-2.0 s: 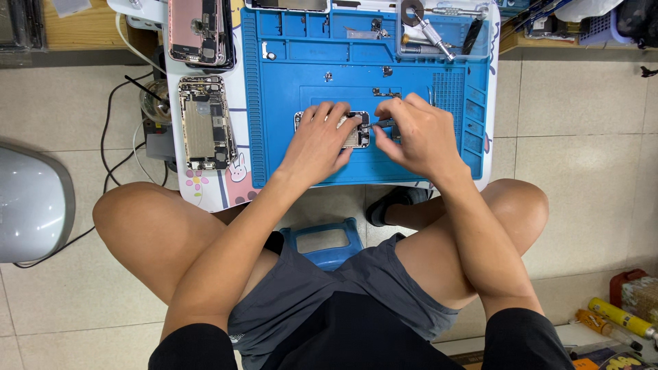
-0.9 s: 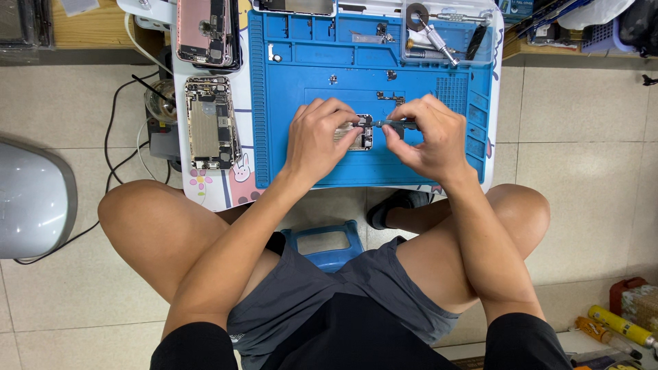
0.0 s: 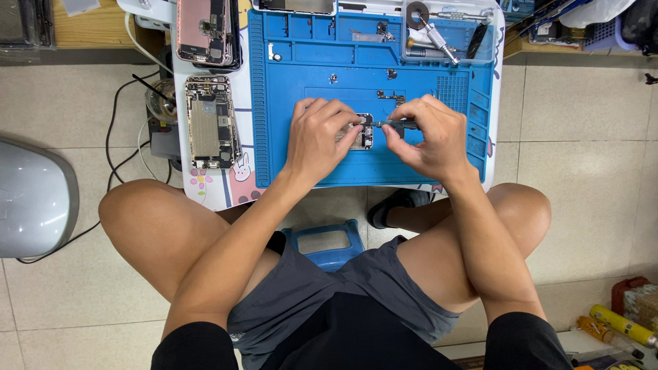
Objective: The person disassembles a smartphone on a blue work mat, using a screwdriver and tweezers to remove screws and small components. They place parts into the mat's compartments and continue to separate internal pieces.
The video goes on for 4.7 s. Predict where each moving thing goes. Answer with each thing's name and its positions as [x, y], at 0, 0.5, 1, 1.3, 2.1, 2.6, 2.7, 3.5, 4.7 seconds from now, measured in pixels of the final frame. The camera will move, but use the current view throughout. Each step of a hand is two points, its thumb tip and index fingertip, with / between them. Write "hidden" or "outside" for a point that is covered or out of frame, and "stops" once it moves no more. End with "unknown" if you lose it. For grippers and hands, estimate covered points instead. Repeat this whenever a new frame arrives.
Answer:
blue precision screwdriver: [398, 123] [432, 101] [435, 45] [426, 49] [426, 56] stops
curved metal tweezers: hidden hidden hidden hidden [439, 111] [451, 112] [448, 123] [455, 119] [414, 151]
left hand: [357, 125]/[357, 125] [357, 125]/[358, 124] [360, 125]/[358, 123] [362, 127]/[360, 124] [363, 133]/[368, 135] [353, 122]/[356, 124] [358, 125]/[360, 129] [361, 132]/[368, 134] [364, 133]/[370, 133]
right hand: [385, 123]/[392, 121] [418, 87]/[428, 93] [433, 47]/[437, 37] [423, 52]/[426, 41] [437, 115]/[445, 115] [451, 117]/[455, 109] [450, 118]/[448, 105] [446, 114]/[442, 112] [393, 141]/[391, 139]

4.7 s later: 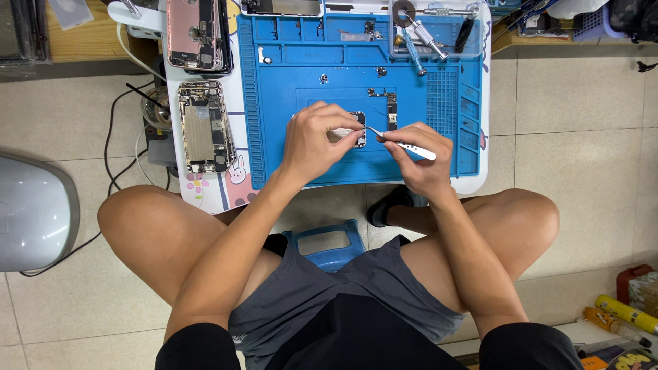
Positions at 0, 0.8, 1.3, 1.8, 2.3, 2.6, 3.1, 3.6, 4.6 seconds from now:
curved metal tweezers: [405, 146] [413, 150] [414, 152] [415, 151] [432, 139] [419, 128] [399, 127] [392, 128] [421, 114]
left hand: [355, 131]/[361, 130] [343, 131]/[350, 119] [347, 125]/[349, 118] [350, 123]/[350, 119] [349, 120]/[349, 119] [348, 119]/[347, 120] [348, 118]/[348, 118] [345, 127]/[347, 117] [351, 118]/[353, 111]
right hand: [383, 137]/[382, 135] [400, 147]/[399, 148] [401, 147]/[398, 148] [401, 148]/[398, 147] [418, 134]/[414, 134] [406, 122]/[402, 122] [382, 123]/[380, 119] [378, 122]/[374, 118] [420, 105]/[401, 113]

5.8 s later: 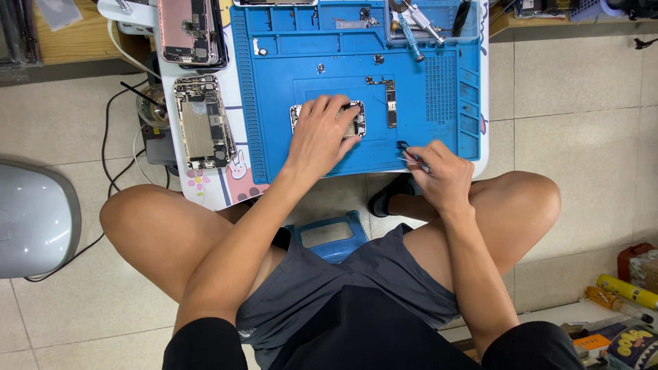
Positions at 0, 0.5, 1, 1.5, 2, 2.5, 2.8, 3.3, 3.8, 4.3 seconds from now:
curved metal tweezers: [417, 161] [422, 153] [420, 145] [412, 142] [408, 139] [406, 139] [406, 139] [450, 93] [454, 108] [424, 84]
small black speaker module: [402, 147] [401, 146] [395, 140] stops
right hand: [408, 152]/[409, 153] [402, 158]/[401, 150] [394, 153]/[396, 143] [392, 148]/[395, 140] [391, 148]/[392, 138] [390, 148]/[391, 137] [389, 150]/[393, 136] [447, 101]/[443, 103] [444, 104]/[443, 104] [423, 114]/[419, 100]

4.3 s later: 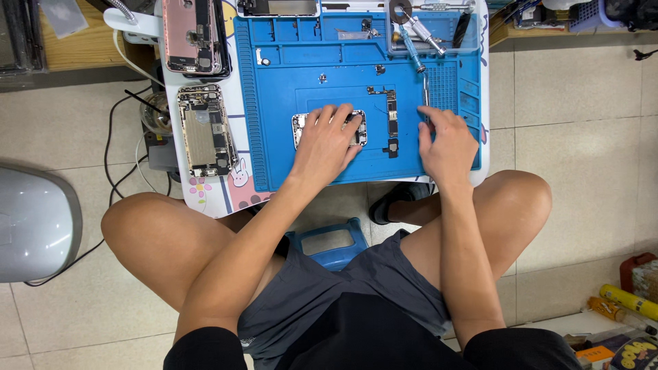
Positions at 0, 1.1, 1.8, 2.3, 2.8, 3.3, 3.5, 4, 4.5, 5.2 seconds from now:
blue precision screwdriver: [411, 49] [405, 49] [386, 97] [384, 98] [381, 96] [383, 96] [383, 93] [382, 95] stops
curved metal tweezers: [427, 101] [430, 80] [430, 80] [430, 80] [430, 80] [430, 80] [430, 80] [430, 80] [430, 80] hidden
right hand: [425, 124]/[420, 110] [414, 60]/[399, 48] [381, 91]/[384, 94] [376, 91]/[382, 95] [367, 86]/[376, 85] [371, 87]/[383, 88] [375, 94]/[375, 80] [367, 93]/[372, 91] [371, 104]/[367, 88] [372, 96]/[371, 86]

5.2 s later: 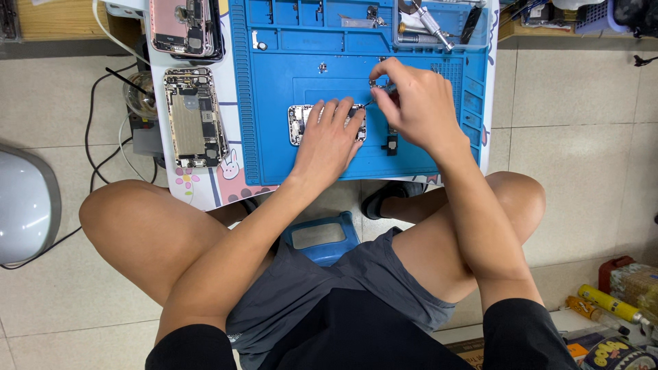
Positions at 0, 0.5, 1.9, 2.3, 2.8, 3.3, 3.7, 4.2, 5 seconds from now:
blue precision screwdriver: [385, 92] [387, 87] [386, 88] [384, 91] [384, 91] [385, 88] [385, 89] [384, 92] [438, 47]
right hand: [375, 90]/[376, 79] [370, 81]/[373, 74] [380, 93]/[378, 82] [376, 92]/[377, 81] [375, 91]/[381, 86] [375, 95]/[379, 84] [373, 91]/[377, 76] [377, 97]/[376, 88] [431, 45]/[430, 37]

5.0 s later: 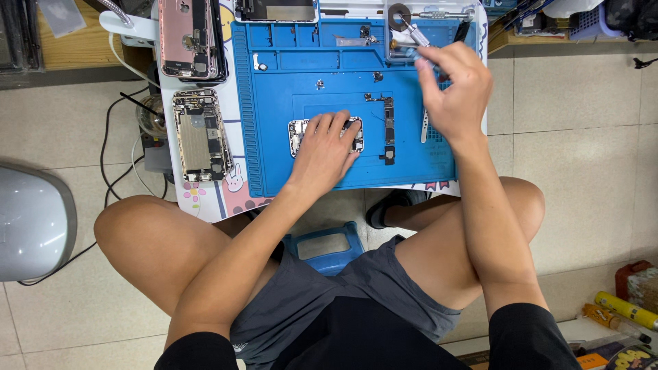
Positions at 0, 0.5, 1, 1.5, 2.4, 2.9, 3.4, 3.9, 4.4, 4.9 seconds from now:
opened gold phone housing: [326, 137] [326, 139] [324, 143] [320, 147] [319, 159] [326, 166] stops
blue precision screwdriver: [426, 61] [415, 49] [412, 56] stops
curved metal tweezers: [426, 122] [426, 122] [426, 122] [426, 111] [362, 137] [358, 128] [347, 133] [345, 134] [344, 135] [344, 139]
left hand: [357, 153]/[356, 121] [355, 153]/[349, 123] [353, 156]/[345, 127] [345, 156]/[345, 111] [312, 137]/[314, 116] [323, 143]/[324, 124] stops
right hand: [419, 59]/[418, 51] [412, 49]/[415, 41] [436, 57]/[440, 53] [426, 102]/[435, 103] [363, 125]/[366, 115] [342, 123]/[338, 126] [337, 126]/[336, 129] [337, 125]/[335, 131] stops

